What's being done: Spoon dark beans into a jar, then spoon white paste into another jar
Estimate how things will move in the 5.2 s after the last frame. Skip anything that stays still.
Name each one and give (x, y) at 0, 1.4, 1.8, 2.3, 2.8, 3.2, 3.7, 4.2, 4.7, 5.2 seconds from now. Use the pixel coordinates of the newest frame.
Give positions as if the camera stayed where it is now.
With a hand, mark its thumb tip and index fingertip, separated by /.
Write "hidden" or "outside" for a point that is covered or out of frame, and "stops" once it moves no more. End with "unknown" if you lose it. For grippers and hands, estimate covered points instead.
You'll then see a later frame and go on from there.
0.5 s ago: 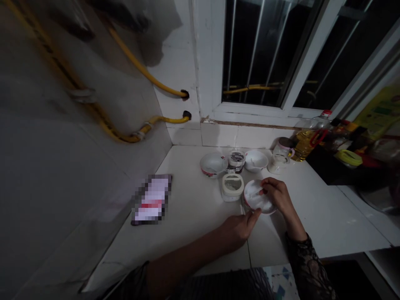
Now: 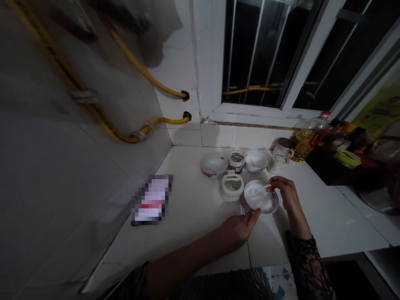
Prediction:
small white plastic spoon: (262, 190) (264, 196) (259, 193) (258, 194) (260, 192) (264, 189) (247, 177) (269, 186) (258, 193) (260, 192)
right hand: (272, 183)/(269, 183) (270, 187)/(265, 189) (266, 187)/(262, 189) (265, 189)/(261, 191) (268, 185)/(265, 186) (272, 183)/(269, 184) (260, 178)/(257, 178) (275, 180)/(270, 181) (264, 186)/(261, 188) (267, 185)/(263, 186)

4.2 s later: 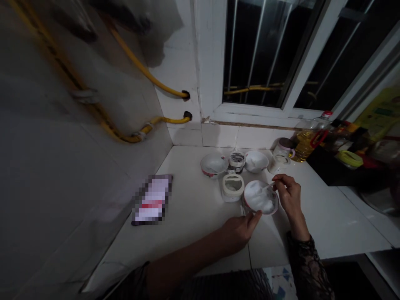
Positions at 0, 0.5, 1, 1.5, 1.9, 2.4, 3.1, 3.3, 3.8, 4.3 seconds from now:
small white plastic spoon: (269, 187) (259, 193) (261, 192) (260, 192) (262, 186) (240, 185) (270, 195) (272, 192) (271, 191) (269, 189)
right hand: (276, 181)/(271, 181) (265, 187)/(261, 188) (267, 186)/(264, 187) (268, 185)/(265, 186) (272, 180)/(270, 180) (254, 188)/(246, 189) (275, 186)/(270, 188) (279, 184)/(275, 185) stops

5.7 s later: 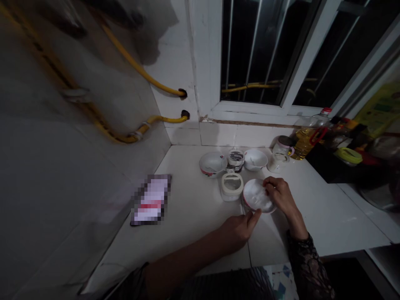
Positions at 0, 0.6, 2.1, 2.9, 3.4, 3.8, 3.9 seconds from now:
small white plastic spoon: (261, 191) (259, 194) (238, 184) (239, 183) (264, 183) (274, 192) (269, 193)
right hand: (268, 186)/(264, 188) (264, 186)/(260, 189) (251, 185)/(243, 187) (252, 188)/(240, 187) (272, 177)/(268, 181) (279, 185)/(275, 188) (275, 187)/(271, 190)

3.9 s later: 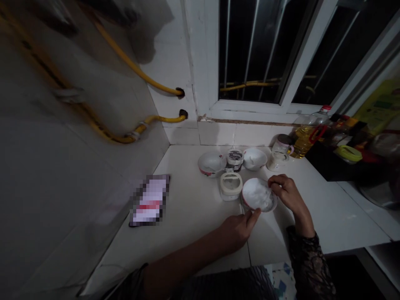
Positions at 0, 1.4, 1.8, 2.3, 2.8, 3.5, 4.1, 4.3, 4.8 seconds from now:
small white plastic spoon: (268, 192) (243, 180) (257, 182) (261, 195) (265, 192) (265, 188) (239, 186) (248, 181) (259, 193)
right hand: (274, 186)/(270, 189) (256, 178)/(251, 180) (270, 180)/(264, 183) (268, 187)/(264, 191) (269, 184)/(266, 186) (273, 181)/(270, 182) (252, 188)/(244, 189) (264, 184)/(256, 185) (265, 185)/(260, 188)

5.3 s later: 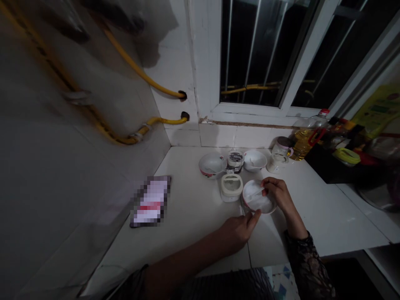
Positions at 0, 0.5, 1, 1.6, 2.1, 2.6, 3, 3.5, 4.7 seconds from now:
small white plastic spoon: (258, 193) (257, 191) (258, 191) (256, 180) (251, 180) (258, 193) (260, 190) (261, 189) (239, 186)
right hand: (265, 185)/(261, 187) (263, 185)/(260, 187) (266, 184)/(262, 186) (269, 176)/(266, 177) (265, 180)/(259, 181) (264, 185)/(259, 187) (267, 184)/(262, 186) (271, 182)/(267, 183) (253, 187)/(244, 188)

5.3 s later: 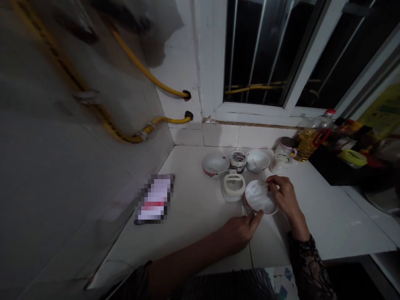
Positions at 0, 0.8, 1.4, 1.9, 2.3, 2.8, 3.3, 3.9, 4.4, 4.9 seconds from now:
small white plastic spoon: (264, 187) (260, 194) (265, 185) (245, 183) (263, 193) (259, 194) (262, 190) (263, 185) (245, 184) (269, 198)
right hand: (270, 184)/(265, 184) (268, 187)/(264, 189) (274, 179)/(271, 180) (260, 187)/(252, 188) (269, 187)/(264, 190) (266, 187)/(262, 188) (273, 184)/(269, 185) (273, 179)/(270, 180) (260, 189)/(251, 190) (274, 189)/(270, 194)

